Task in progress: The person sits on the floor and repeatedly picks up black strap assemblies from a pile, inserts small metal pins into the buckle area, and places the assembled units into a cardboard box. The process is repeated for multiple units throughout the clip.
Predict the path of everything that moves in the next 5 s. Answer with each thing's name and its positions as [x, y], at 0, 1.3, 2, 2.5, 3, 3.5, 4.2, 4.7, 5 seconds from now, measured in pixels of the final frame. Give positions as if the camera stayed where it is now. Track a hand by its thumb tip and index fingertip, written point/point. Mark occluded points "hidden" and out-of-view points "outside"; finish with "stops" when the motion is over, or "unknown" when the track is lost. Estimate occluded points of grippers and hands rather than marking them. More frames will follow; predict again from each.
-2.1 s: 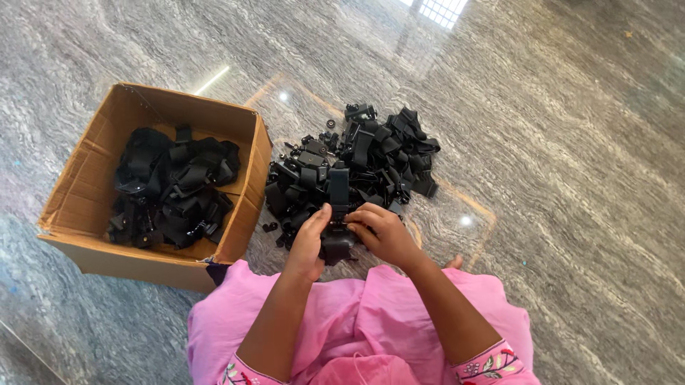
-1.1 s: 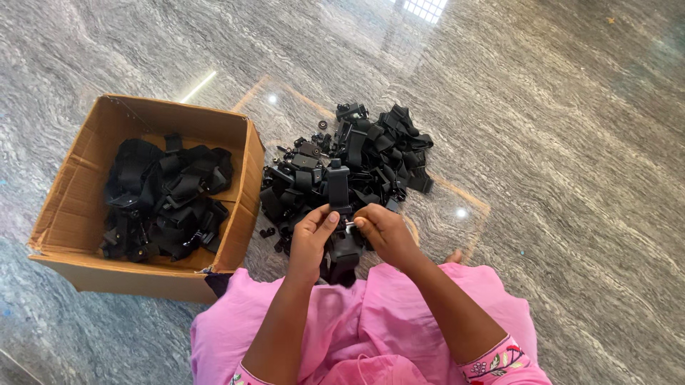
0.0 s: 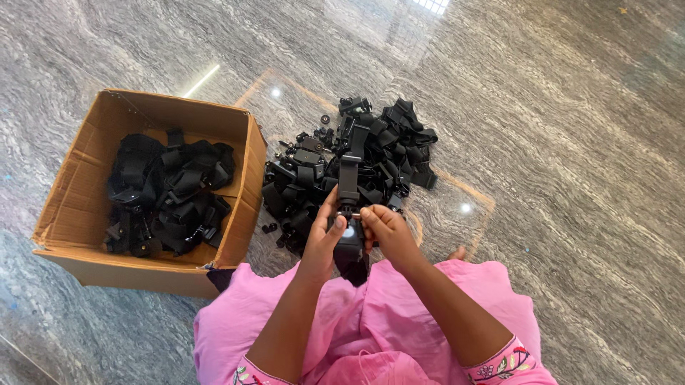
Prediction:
black head strap with phone clamp: [349, 220] [358, 232] [343, 222] [340, 228] [340, 221] [341, 224] [337, 228] [335, 229] [342, 226]
small metal pin: [356, 216] hidden [353, 225] [347, 232] [349, 228] [349, 227] [348, 231] [345, 232] [351, 228]
left hand: [340, 215]/[342, 188] [344, 213]/[361, 219] [335, 208]/[347, 208] [330, 206]/[343, 217] [330, 207]/[339, 211] [326, 205]/[343, 197] [319, 207]/[337, 202] [318, 209]/[339, 204] [325, 210]/[346, 203]
right hand: [367, 210]/[361, 222] [367, 209]/[365, 195] [356, 229]/[365, 229] [355, 237]/[355, 228] [357, 227]/[356, 230] [353, 229]/[360, 226] [358, 233]/[358, 225] [352, 246]/[349, 236] [350, 241]/[359, 235]

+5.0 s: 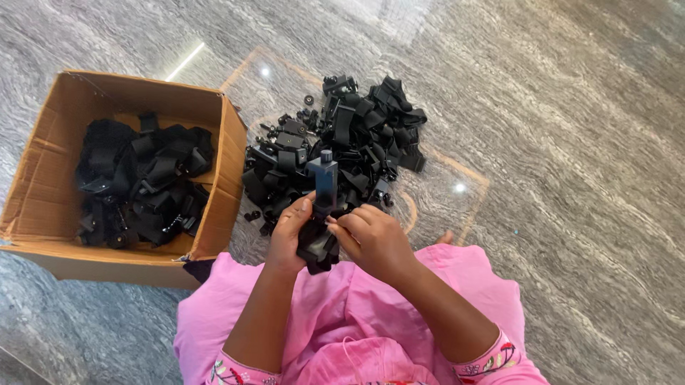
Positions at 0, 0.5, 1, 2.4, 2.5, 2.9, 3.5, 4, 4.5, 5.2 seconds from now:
black head strap with phone clamp: [322, 216] [318, 213] [320, 208] [318, 230] [318, 231] [313, 220] [318, 217] [316, 215] [318, 218] [322, 220]
small metal pin: [331, 219] [330, 221] [329, 217] [322, 239] [322, 239] [323, 225] [329, 219] stops
left hand: [304, 200]/[327, 192] [301, 198]/[319, 187] [305, 199]/[318, 185] [302, 206]/[332, 197] [302, 206]/[330, 197] [298, 202]/[316, 193] [305, 201]/[315, 188] [304, 198]/[311, 187] [308, 198]/[318, 186] [314, 201]/[321, 188]
right hand: [330, 233]/[338, 226] [331, 225]/[336, 218] [336, 218]/[340, 212] [328, 242]/[333, 239] [325, 243]/[332, 239] [333, 229]/[346, 232] [337, 219]/[339, 215] [338, 220]/[339, 205] [335, 227]/[337, 210] [333, 214]/[336, 225]

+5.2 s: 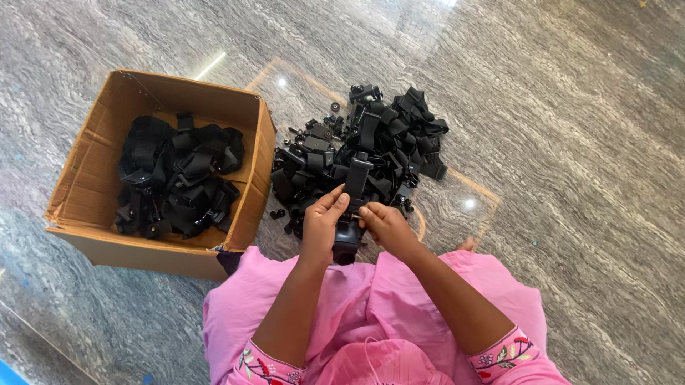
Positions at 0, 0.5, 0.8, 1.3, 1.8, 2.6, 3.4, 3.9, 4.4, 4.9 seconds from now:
black head strap with phone clamp: [350, 214] [348, 213] [344, 212] [342, 210] [349, 211] [352, 218] [356, 227] [354, 215] [370, 216] [367, 205]
small metal pin: [356, 216] [353, 214] [353, 216] [352, 213] [355, 216] [359, 221] [358, 225] [361, 221] [383, 218] [378, 206]
left hand: [344, 195]/[350, 185] [337, 191]/[346, 189] [333, 189]/[344, 188] [331, 191]/[341, 186] [342, 197]/[347, 182] [341, 197]/[352, 202] [347, 202]/[358, 209] [348, 203]/[352, 186] [349, 200]/[360, 187] [373, 221]/[353, 184]
right hand: [359, 210]/[361, 222] [357, 211]/[360, 210] [357, 222]/[357, 212] [353, 221]/[354, 207] [354, 214]/[356, 213] [367, 225]/[366, 211] [360, 229]/[366, 221] [365, 222]/[369, 222] [403, 176]/[403, 172] [400, 186]/[399, 182]

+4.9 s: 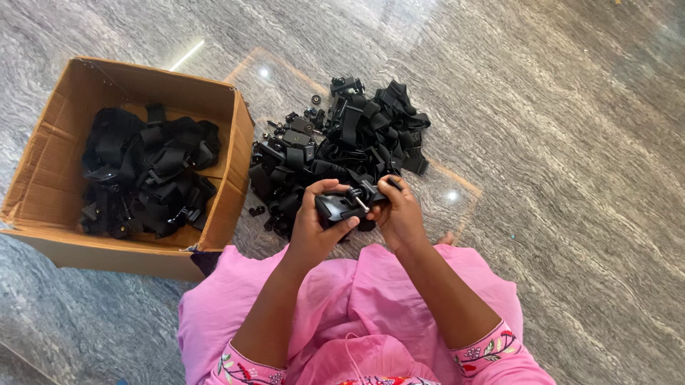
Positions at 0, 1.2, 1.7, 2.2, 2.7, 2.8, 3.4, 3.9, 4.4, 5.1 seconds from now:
black head strap with phone clamp: [351, 203] [360, 213] [354, 209] [356, 223] [361, 222] [361, 222] [377, 245] [361, 239] [357, 235] [358, 253]
small metal pin: [362, 204] [367, 224] [358, 214] [363, 237] [373, 245] [375, 246] [386, 255] [371, 246] [363, 247] [369, 255]
left hand: [357, 220]/[336, 182] [364, 253]/[361, 190] [359, 246]/[351, 177] [349, 230]/[359, 196] [363, 230]/[359, 218] [365, 232]/[361, 220] [379, 247]/[383, 243] [358, 225]/[370, 233] [352, 227]/[364, 231] [350, 230]/[367, 241]
right hand: [384, 183]/[383, 179] [395, 200]/[406, 177] [361, 212]/[366, 216] [383, 206]/[394, 159] [382, 204]/[383, 179] [382, 201]/[386, 181] [401, 192]/[400, 194] [420, 170]/[389, 167] [408, 185]/[411, 166] [413, 191]/[386, 183]

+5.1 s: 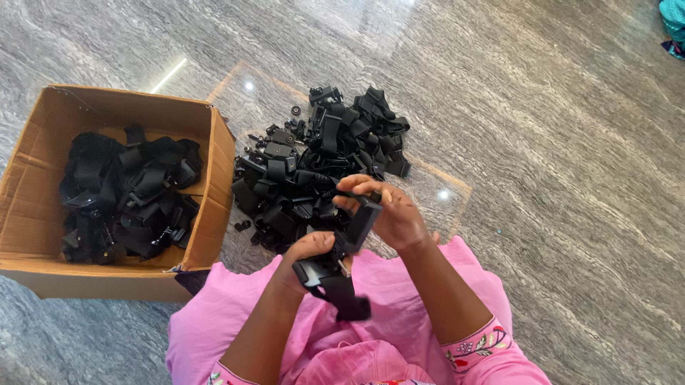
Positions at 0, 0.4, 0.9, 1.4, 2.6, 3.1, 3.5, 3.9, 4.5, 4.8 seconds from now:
black head strap with phone clamp: [340, 260] [342, 258] [338, 244] [378, 216] [384, 192] [330, 239] [173, 176] [140, 202] stops
small metal pin: [351, 262] [355, 267] [386, 233] [413, 204] [443, 182] hidden hidden hidden hidden hidden
left hand: [330, 238]/[350, 248] [336, 238]/[354, 249] [332, 221]/[344, 222] [341, 258]/[351, 233] [331, 247]/[338, 202] [338, 300]/[321, 265] [118, 200]/[73, 158] [146, 261]/[136, 252] [307, 275]/[300, 262] [320, 256]/[315, 232]
right hand: [388, 195]/[361, 189] [392, 196]/[371, 194] [370, 192]/[352, 176] [431, 153]/[421, 150] [463, 152]/[451, 157] [366, 205]/[366, 210] [372, 213]/[377, 201] [377, 207]/[382, 198] [366, 222]/[372, 213] [360, 206]/[353, 189]

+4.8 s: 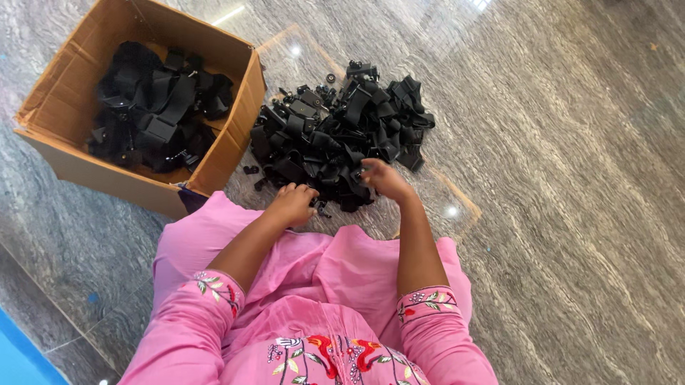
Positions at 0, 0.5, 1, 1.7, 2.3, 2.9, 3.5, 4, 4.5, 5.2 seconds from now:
black head strap with phone clamp: [351, 176] [351, 176] [368, 160] [331, 155] [341, 139] [335, 151] [332, 145] [336, 149] [345, 170] [377, 156]
left hand: [315, 213]/[317, 191] [327, 181]/[319, 169] [326, 171]/[321, 158] [328, 168]/[337, 169] [301, 151]/[292, 126] [319, 163]/[320, 147] [338, 174]/[317, 152] [312, 166]/[318, 151] [304, 176]/[318, 166] [346, 202]/[350, 166]
right hand: [365, 179]/[363, 162] [374, 175]/[381, 148] [415, 149]/[412, 144] [359, 170]/[362, 144] [401, 162]/[407, 144] [366, 171]/[375, 152] [366, 170]/[369, 157] [363, 162]/[382, 147] [398, 155]/[403, 145] [417, 146]/[402, 146]

